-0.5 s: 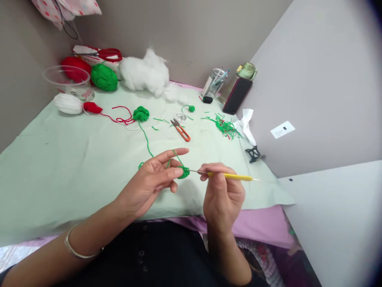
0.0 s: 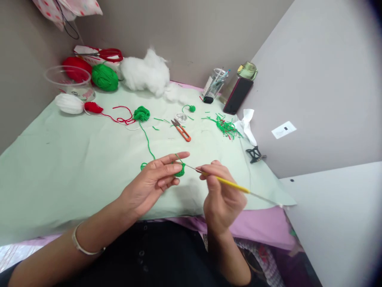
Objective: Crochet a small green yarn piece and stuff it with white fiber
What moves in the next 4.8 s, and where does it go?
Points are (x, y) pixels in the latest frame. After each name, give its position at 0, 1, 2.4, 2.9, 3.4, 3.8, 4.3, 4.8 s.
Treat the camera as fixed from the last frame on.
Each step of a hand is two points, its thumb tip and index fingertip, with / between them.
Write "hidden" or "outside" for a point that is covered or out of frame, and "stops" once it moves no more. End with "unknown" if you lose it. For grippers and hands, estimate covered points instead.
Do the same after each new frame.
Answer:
yellow-handled crochet hook: (230, 184) (199, 210) (228, 171) (232, 177) (234, 182) (225, 167) (229, 198) (234, 179)
right hand: (205, 174)/(199, 168) (190, 180)/(182, 175) (214, 169)/(202, 168) (214, 172)/(202, 169) (210, 172)/(202, 167) (213, 165)/(202, 166) (206, 183)/(193, 177) (214, 173)/(202, 170)

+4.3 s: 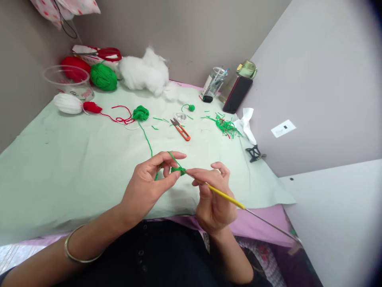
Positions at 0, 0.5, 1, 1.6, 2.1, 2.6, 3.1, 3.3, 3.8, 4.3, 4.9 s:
yellow-handled crochet hook: (227, 198) (233, 179) (232, 182) (227, 171) (231, 186) (226, 171) (221, 189) (221, 177) (226, 171) (233, 179) (233, 179)
left hand: (183, 170)/(185, 160) (185, 166)/(188, 151) (185, 162)/(189, 153) (185, 170)/(188, 156) (186, 166)/(189, 154) (186, 171)/(188, 155) (185, 164)/(189, 157) (187, 168)/(189, 152) (183, 170)/(188, 158) (186, 165)/(188, 152) (185, 165)/(188, 153)
right hand: (204, 183)/(191, 177) (212, 173)/(200, 170) (207, 172)/(200, 166) (213, 170)/(202, 168) (209, 176)/(198, 170) (212, 170)/(200, 169) (201, 174)/(193, 170) (205, 172)/(195, 169) (212, 170)/(201, 168) (213, 173)/(202, 169) (212, 173)/(202, 168)

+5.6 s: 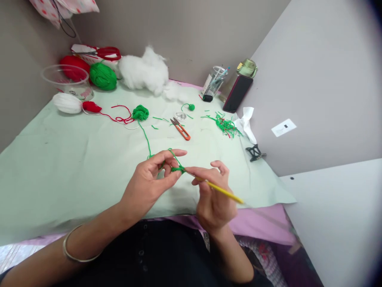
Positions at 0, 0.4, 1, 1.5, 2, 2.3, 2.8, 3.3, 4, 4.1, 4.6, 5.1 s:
yellow-handled crochet hook: (226, 192) (232, 179) (225, 176) (225, 166) (211, 201) (223, 178) (228, 174) (225, 166) (230, 190) (231, 176) (221, 192) (222, 168)
small green crochet piece: (179, 170) (185, 172) stops
right hand: (199, 178)/(187, 172) (212, 173)/(201, 169) (207, 172)/(198, 168) (215, 166)/(203, 166) (196, 180)/(187, 173) (204, 172)/(194, 167) (211, 171)/(200, 168) (215, 165)/(204, 165) (207, 178)/(196, 172) (215, 173)/(204, 168) (201, 177)/(193, 172) (212, 167)/(201, 165)

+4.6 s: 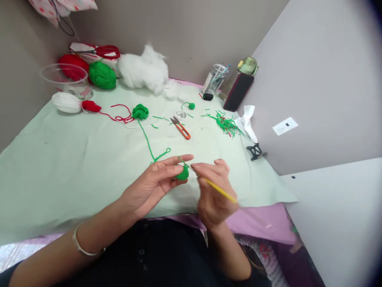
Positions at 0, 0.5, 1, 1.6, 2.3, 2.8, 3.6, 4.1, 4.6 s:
yellow-handled crochet hook: (222, 191) (223, 166) (197, 208) (204, 205) (233, 173) (233, 175) (253, 133) (230, 93) (214, 85)
small green crochet piece: (183, 172) (184, 172) (181, 170) (183, 174) (182, 170) (181, 171) (190, 132) (173, 101) (171, 95)
left hand: (186, 164)/(192, 157) (188, 172)/(191, 156) (189, 170)/(191, 151) (188, 165)/(194, 155) (184, 165)/(187, 163) (184, 168)/(185, 166) (196, 125)/(199, 125) (179, 95)/(180, 96) (176, 89)/(178, 90)
right hand: (201, 176)/(193, 170) (212, 165)/(201, 164) (190, 179)/(181, 175) (195, 177)/(186, 171) (216, 169)/(208, 166) (214, 168)/(207, 167) (228, 130)/(220, 126) (210, 95)/(203, 90) (199, 90)/(192, 86)

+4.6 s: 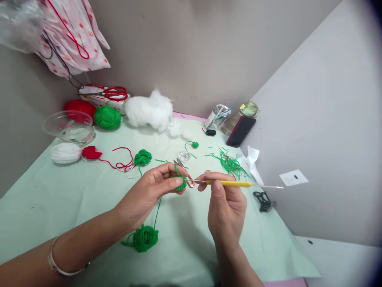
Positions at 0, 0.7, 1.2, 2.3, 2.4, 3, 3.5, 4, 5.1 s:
yellow-handled crochet hook: (232, 183) (224, 180) (223, 179) (222, 180) (220, 179) (216, 180) (218, 178) (222, 192) (220, 180)
left hand: (187, 177)/(189, 177) (184, 175)/(185, 175) (183, 173)/(185, 175) (184, 173)/(185, 178) (185, 173)/(185, 179) (190, 180)/(189, 162) (186, 177)/(186, 172) (185, 178)/(181, 156) (188, 181)/(185, 162)
right hand: (212, 179)/(206, 177) (208, 177)/(200, 174) (207, 178)/(199, 177) (206, 178)/(199, 177) (205, 178)/(199, 177) (202, 175)/(196, 173) (206, 175)/(199, 175) (203, 185)/(196, 180) (211, 176)/(200, 179)

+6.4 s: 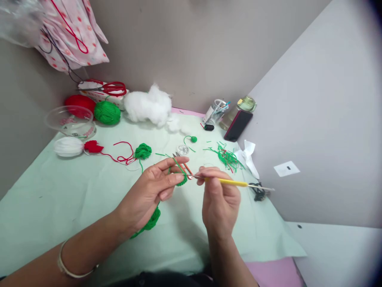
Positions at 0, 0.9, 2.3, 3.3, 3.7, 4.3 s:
yellow-handled crochet hook: (229, 182) (228, 201) (220, 184) (217, 188) (223, 181) (216, 179)
left hand: (187, 172)/(189, 161) (187, 177)/(189, 165) (188, 179)/(190, 164) (188, 182)/(185, 161) (182, 175)/(182, 162) (184, 176)/(184, 164)
right hand: (210, 177)/(199, 175) (200, 185)/(191, 180) (198, 176)/(191, 174) (194, 181)/(185, 177) (202, 177)/(195, 175) (199, 176)/(193, 174)

